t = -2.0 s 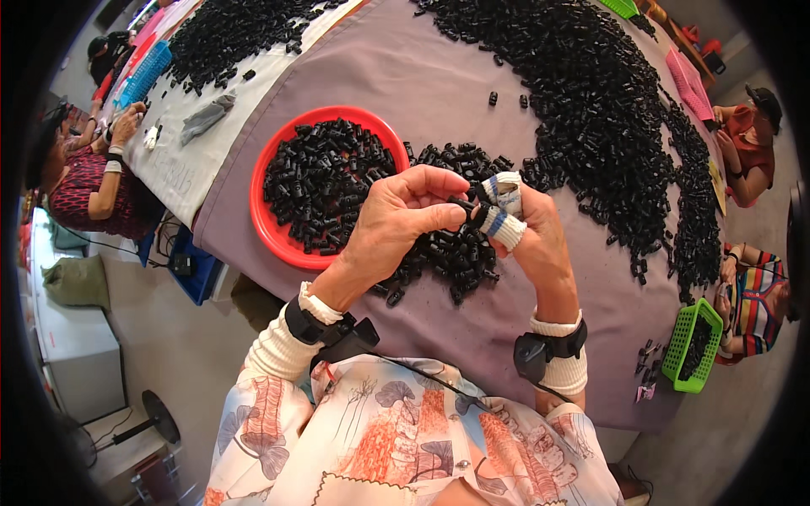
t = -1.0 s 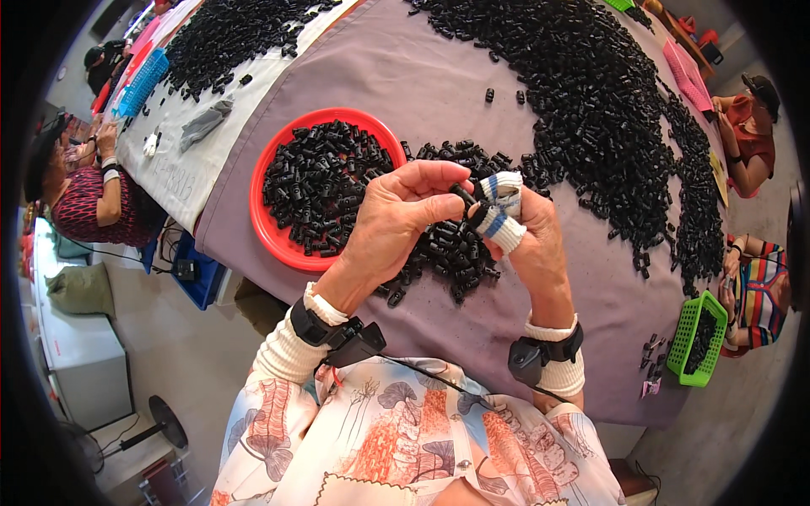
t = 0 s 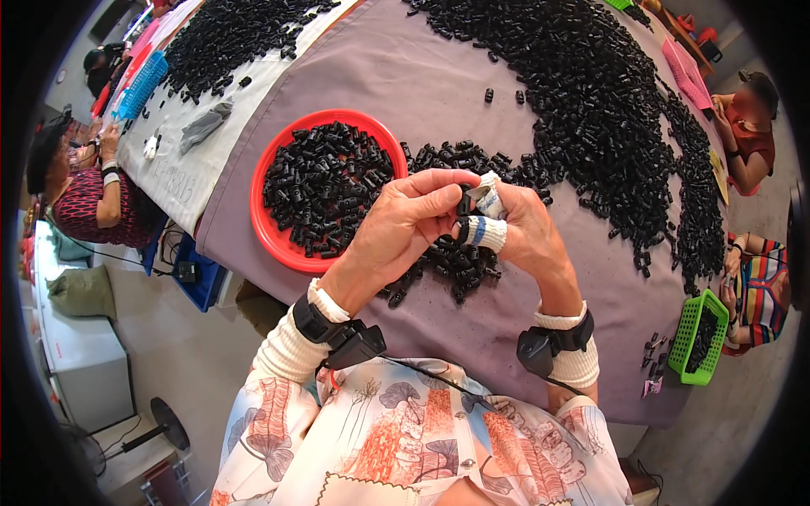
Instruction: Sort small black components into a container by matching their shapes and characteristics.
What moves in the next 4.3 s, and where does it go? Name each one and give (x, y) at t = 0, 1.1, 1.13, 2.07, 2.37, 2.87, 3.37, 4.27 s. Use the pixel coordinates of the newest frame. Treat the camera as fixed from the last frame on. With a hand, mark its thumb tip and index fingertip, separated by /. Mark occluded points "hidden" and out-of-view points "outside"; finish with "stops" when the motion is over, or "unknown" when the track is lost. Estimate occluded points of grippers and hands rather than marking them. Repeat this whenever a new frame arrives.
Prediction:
small trimming blade: (478, 192) (480, 192) (480, 193) (487, 184) (513, 180) (505, 191) (499, 199) (496, 201)
small black plastic component: (463, 204) (461, 198) (461, 199) (425, 180) hidden hidden hidden hidden
left hand: (448, 186)/(470, 178) (445, 183)/(468, 176) (445, 183)/(469, 176) (409, 167)/(429, 161) (350, 169)/(353, 155) (442, 240)/(447, 227) stops
right hand: (454, 232)/(469, 211) (455, 226)/(470, 216) (455, 227)/(469, 217) (459, 213)/(470, 213) (491, 200)/(494, 207) (488, 214)/(491, 217) (481, 218)/(486, 221) (482, 221)/(483, 221)

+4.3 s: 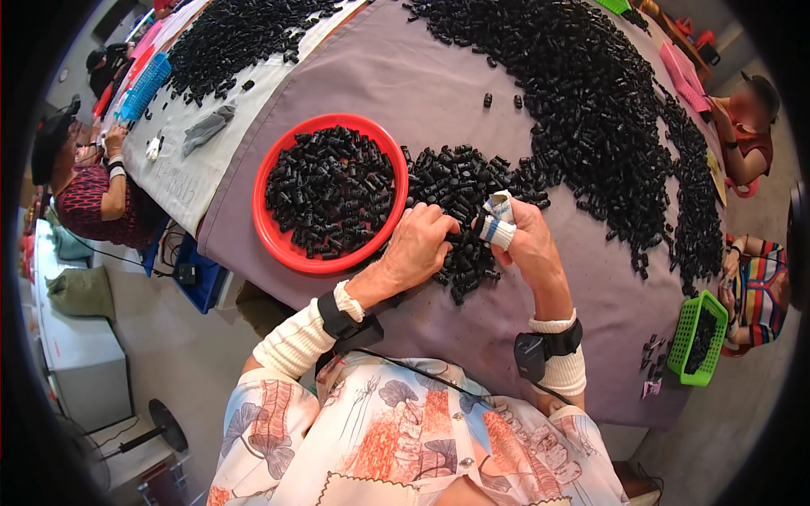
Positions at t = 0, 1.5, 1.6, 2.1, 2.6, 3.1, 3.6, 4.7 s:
small trimming blade: (495, 202) (494, 209) (494, 209) (491, 208) (487, 203) (471, 196) stops
left hand: (445, 243)/(452, 229) (448, 198)/(463, 187) (451, 201)/(464, 188) (456, 208)/(465, 188) (447, 201)/(461, 181) (442, 198)/(461, 179) (441, 194)/(460, 181) (443, 191)/(461, 182)
right hand: (481, 222)/(482, 223) (467, 232)/(479, 206) (465, 233)/(478, 207) (462, 233)/(475, 210) (458, 231)/(471, 209) (448, 238)/(465, 216) (445, 238)/(461, 218) (445, 239)/(461, 224)

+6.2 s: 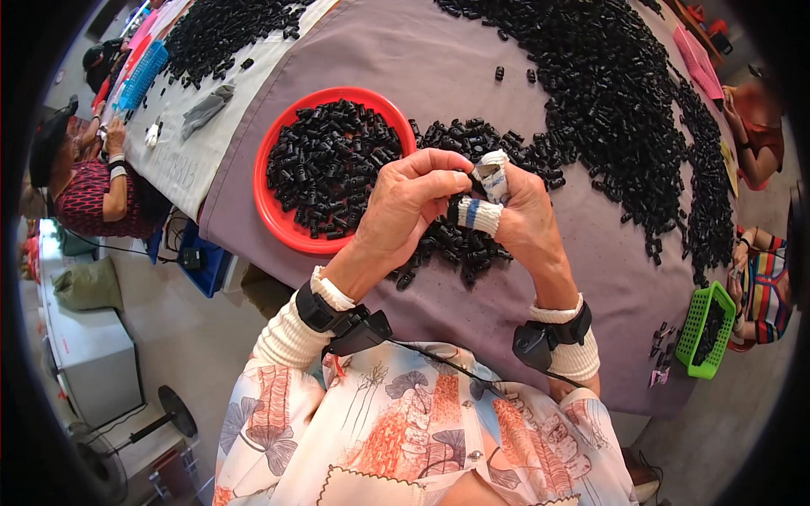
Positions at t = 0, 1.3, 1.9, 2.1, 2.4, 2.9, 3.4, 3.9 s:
small trimming blade: (485, 172) (506, 175) (504, 178) (502, 178) (506, 178) (513, 179) stops
small black plastic component: hidden hidden hidden hidden (467, 198) (480, 183) stops
left hand: (457, 178)/(465, 165) (429, 212)/(437, 204) (441, 219)/(448, 210) (443, 217)/(450, 209) (451, 194)/(455, 188) (461, 160)/(476, 156) (468, 164)/(479, 156) (475, 176)/(477, 159)
right hand: (454, 209)/(468, 190) (487, 197)/(486, 192) (486, 199)/(481, 187) (486, 201)/(481, 187) (486, 202)/(484, 193) (481, 202)/(490, 188) stops

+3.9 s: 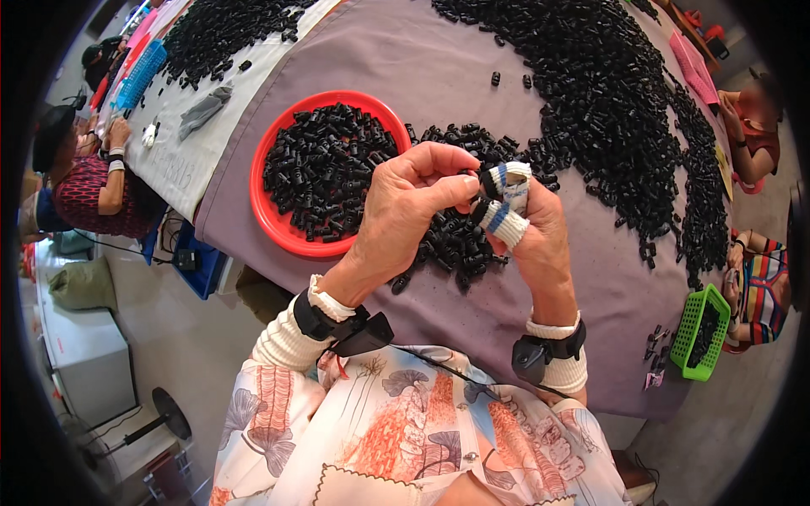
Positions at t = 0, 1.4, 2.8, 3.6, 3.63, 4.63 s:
small trimming blade: (509, 185) (480, 179) (481, 186) (488, 183) (487, 185) (482, 194)
small black plastic component: (478, 187) (465, 192) (468, 198) (479, 201) (479, 201) (469, 208)
left hand: (472, 181)/(474, 164) (453, 173)/(473, 162) (456, 177)/(476, 170) (463, 196)/(475, 175) (464, 197)/(475, 176) (464, 184)/(482, 179)
right hand: (478, 205)/(480, 191) (457, 221)/(476, 201) (458, 226)/(475, 210) (460, 224)/(476, 206) (460, 225)/(476, 206) (463, 232)/(479, 216)

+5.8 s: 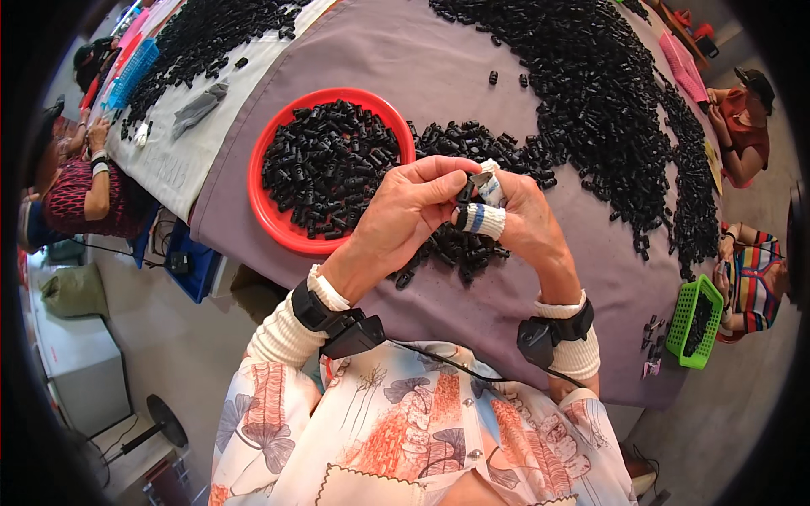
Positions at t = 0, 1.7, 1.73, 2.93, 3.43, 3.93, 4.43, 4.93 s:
small trimming blade: (480, 180) (509, 178) (510, 178) (522, 169) (521, 165) (505, 164) (501, 170) (495, 178)
small black plastic component: hidden (474, 186) (477, 186) (499, 166) (489, 163) (490, 172) (489, 178) (486, 186)
left hand: (455, 174)/(473, 169) (464, 192)/(461, 180) (465, 191)/(463, 177) (479, 155)/(486, 148) (474, 156)/(492, 138) (478, 161)/(495, 146) (477, 163)/(495, 149) (481, 166)/(498, 155)
right hand: (457, 215)/(472, 204) (484, 205)/(488, 183) (484, 205)/(489, 182) (498, 186)/(506, 164) (492, 195)/(505, 182) (481, 204)/(496, 185) (479, 207)/(490, 191) (475, 211)/(489, 199)

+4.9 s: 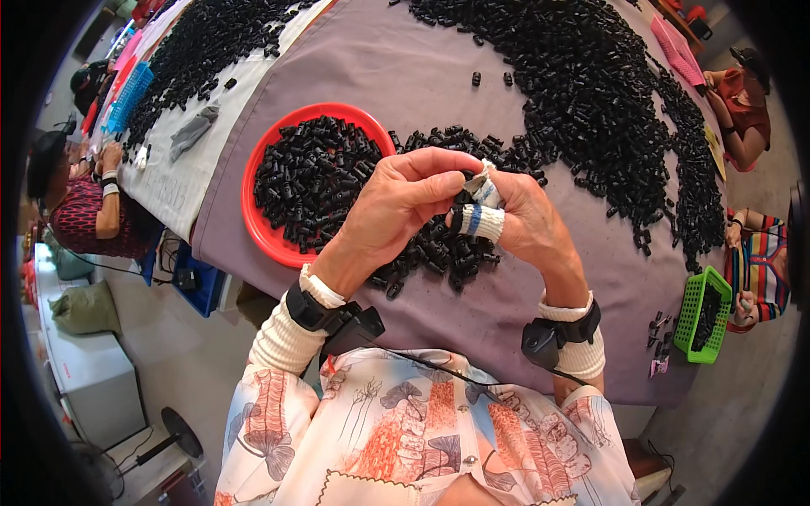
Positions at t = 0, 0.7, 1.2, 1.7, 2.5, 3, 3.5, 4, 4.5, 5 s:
small trimming blade: (473, 185) (482, 168) (478, 174) (470, 180) (488, 169) (495, 171) (475, 163) (473, 166) (469, 179) (479, 171)
small black plastic component: hidden hidden hidden hidden hidden (435, 190) (455, 172) (460, 179) (459, 190) (465, 184)
left hand: (453, 175)/(473, 161) (456, 176)/(466, 163) (445, 168)/(467, 159) (448, 171)/(467, 163) (433, 225)/(434, 212) (430, 188)/(439, 175) (433, 150)/(457, 148) (445, 151)/(463, 155) (453, 159)/(465, 160) unknown
right hand: (453, 221)/(470, 206) (454, 208)/(466, 189) (453, 213)/(464, 196) (448, 217)/(463, 204) (475, 190)/(480, 191) (476, 198)/(475, 185) (449, 204)/(475, 191) (450, 208)/(470, 193) stops

